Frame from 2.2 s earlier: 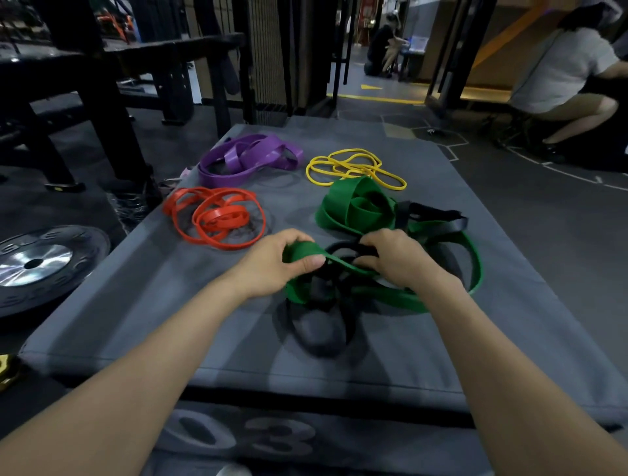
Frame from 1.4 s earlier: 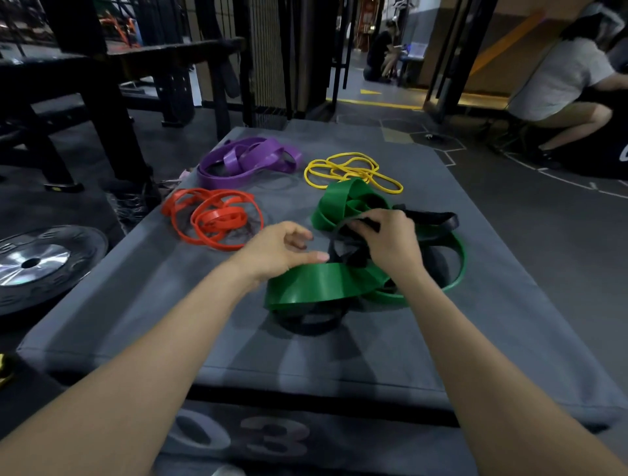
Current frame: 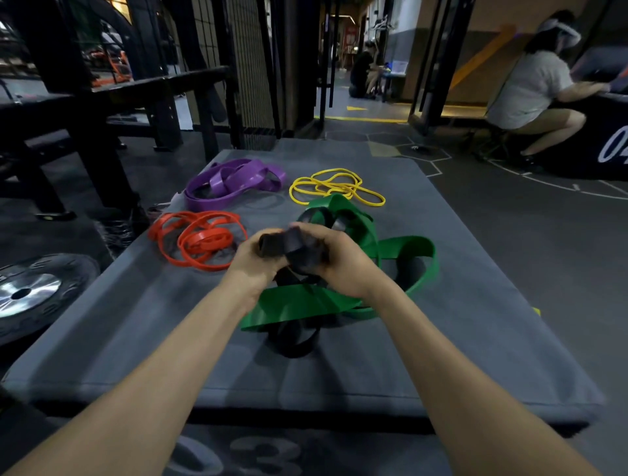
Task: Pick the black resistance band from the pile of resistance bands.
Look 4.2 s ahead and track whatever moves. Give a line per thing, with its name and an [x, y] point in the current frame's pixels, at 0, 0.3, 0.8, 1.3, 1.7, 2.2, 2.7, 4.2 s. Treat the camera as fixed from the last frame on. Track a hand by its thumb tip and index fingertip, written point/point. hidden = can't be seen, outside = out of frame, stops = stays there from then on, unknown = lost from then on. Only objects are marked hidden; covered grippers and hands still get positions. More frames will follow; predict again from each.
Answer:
black resistance band: [297, 257] [258, 250] [242, 243] [315, 273] [315, 273] [321, 283] [307, 289] [388, 266]
green resistance band: [353, 270] [353, 270] [337, 257] [359, 254] [352, 252] [341, 246] [336, 247] [326, 241]
left hand: [301, 256]/[293, 240] [256, 215]/[254, 232] [244, 220]/[251, 231] [310, 260]/[268, 211] [313, 269]/[296, 279] [258, 245]/[248, 278] [241, 260]/[231, 285] [257, 257]/[236, 246]
right hand: [303, 262]/[292, 233] [324, 255]/[318, 237] [332, 284]/[318, 269] [395, 266]/[382, 254] [375, 270]/[373, 248] [371, 278]/[347, 278] [317, 274]/[335, 289] [416, 236]/[425, 253]

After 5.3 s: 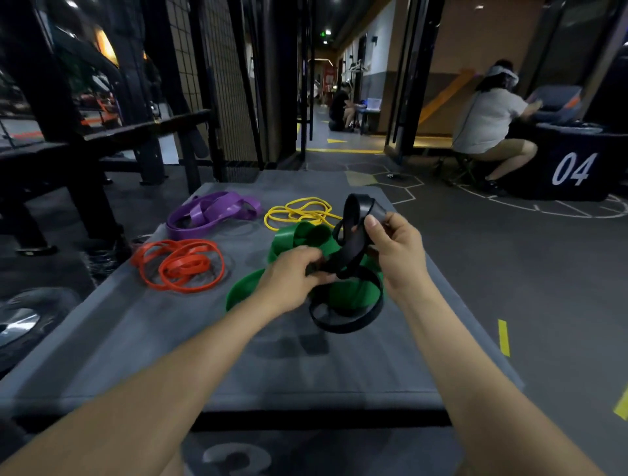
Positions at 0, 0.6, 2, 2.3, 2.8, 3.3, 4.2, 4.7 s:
black resistance band: [351, 257] [365, 260] [401, 162] [400, 191] [358, 236] [362, 229] [372, 231] [375, 227]
green resistance band: [306, 260] [306, 260] [306, 260] [306, 260] [306, 260] [329, 255] [329, 257] [314, 280]
left hand: [334, 275]/[324, 272] [336, 264]/[328, 260] [385, 145]/[372, 130] [389, 136]/[390, 145] [349, 236]/[343, 224] [330, 235]/[327, 227] [321, 270]/[318, 248] [290, 298]/[300, 286]
right hand: [365, 219]/[365, 225] [379, 168]/[381, 169] [444, 131]/[446, 124] [422, 164]/[423, 154] [375, 233]/[367, 228] [374, 236]/[382, 207] [363, 247]/[349, 240] [364, 246]/[358, 234]

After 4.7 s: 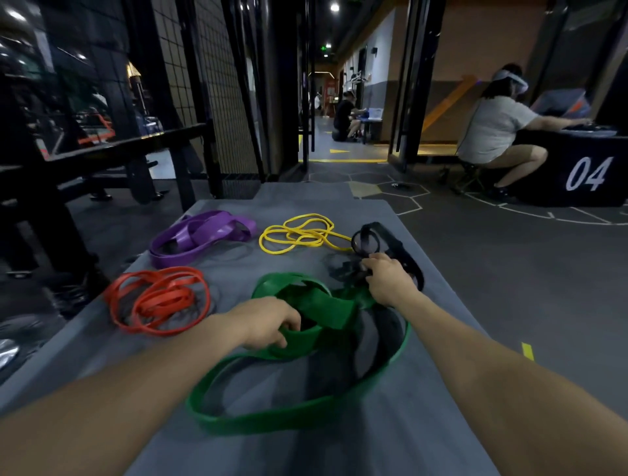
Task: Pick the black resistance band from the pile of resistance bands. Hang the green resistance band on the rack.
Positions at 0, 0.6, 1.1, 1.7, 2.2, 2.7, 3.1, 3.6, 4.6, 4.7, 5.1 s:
green resistance band: [309, 334] [304, 346] [290, 356] [298, 351] [294, 249] [204, 25] outside outside hidden hidden hidden
left hand: [284, 343]/[296, 326] [245, 417]/[260, 394] [230, 425]/[233, 397] [263, 319]/[258, 313] [208, 111]/[216, 119] outside unknown
right hand: [371, 275]/[363, 259] [345, 364]/[338, 343] [289, 389]/[312, 337] [293, 289]/[292, 271] [255, 70]/[243, 75] outside unknown

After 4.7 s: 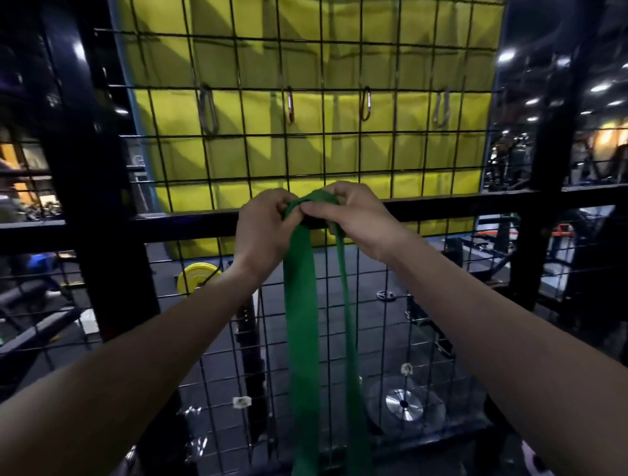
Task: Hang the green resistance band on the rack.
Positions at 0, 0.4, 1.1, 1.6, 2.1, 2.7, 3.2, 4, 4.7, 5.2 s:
green resistance band: [319, 329] [248, 286] [181, 212] [181, 194] [183, 195] [195, 200] [195, 202] [208, 208] stops
left hand: [300, 204]/[299, 203] [229, 176]/[229, 171] [183, 83]/[186, 80] [189, 89]/[193, 86] [185, 88]/[191, 86] [197, 93]/[191, 100] [193, 116]/[186, 126] [206, 97]/[195, 107] [215, 122]/[203, 114] [215, 123]/[202, 111]
right hand: [299, 207]/[310, 205] [239, 171]/[245, 174] [212, 80]/[218, 100] [185, 88]/[211, 97] [189, 94]/[205, 96] [199, 98]/[212, 105] [192, 99]/[212, 108] [191, 100]/[217, 108] [194, 100]/[217, 108] [196, 99]/[208, 103]

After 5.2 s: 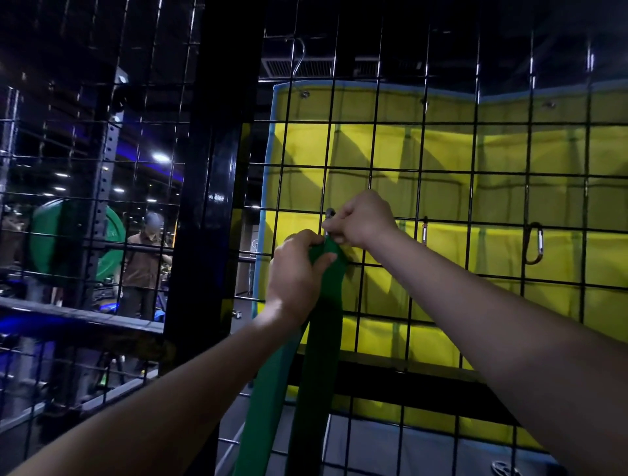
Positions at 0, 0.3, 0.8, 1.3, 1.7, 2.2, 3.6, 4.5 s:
green resistance band: [299, 348] [304, 334] [312, 336] [318, 332] [312, 339] [312, 338] [297, 346] [293, 353]
left hand: [333, 249]/[322, 234] [321, 220]/[321, 238] [337, 233]/[315, 233] [317, 235]/[319, 239] [326, 240]/[325, 238] [323, 245]/[322, 243] [328, 266]/[334, 241] [325, 264]/[332, 237]
right hand: [319, 223]/[329, 226] [315, 227]/[330, 223] [315, 221]/[338, 229] [311, 219]/[333, 225] [313, 221]/[342, 229] [313, 219]/[331, 228] [315, 219]/[331, 232] [331, 233]/[326, 243]

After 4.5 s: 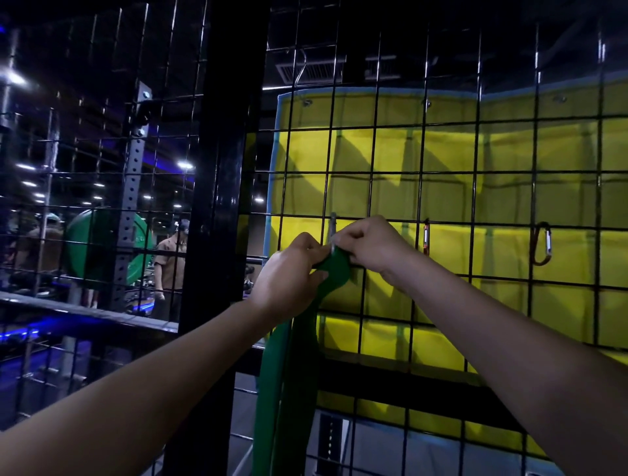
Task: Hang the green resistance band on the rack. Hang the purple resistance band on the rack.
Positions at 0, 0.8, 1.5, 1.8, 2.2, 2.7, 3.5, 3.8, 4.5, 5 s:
green resistance band: [294, 353] [317, 361] [332, 369] [323, 388] [298, 448] outside outside hidden hidden hidden
left hand: [326, 267]/[334, 241] [302, 243]/[314, 241] [317, 247]/[313, 246] [321, 282]/[317, 242] [284, 339]/[298, 273] [293, 419]/[296, 325] outside unknown
right hand: [333, 237]/[328, 247] [335, 269]/[331, 242] [350, 268]/[340, 242] [340, 291]/[342, 243] [328, 319]/[346, 260] [341, 403]/[351, 334] outside unknown

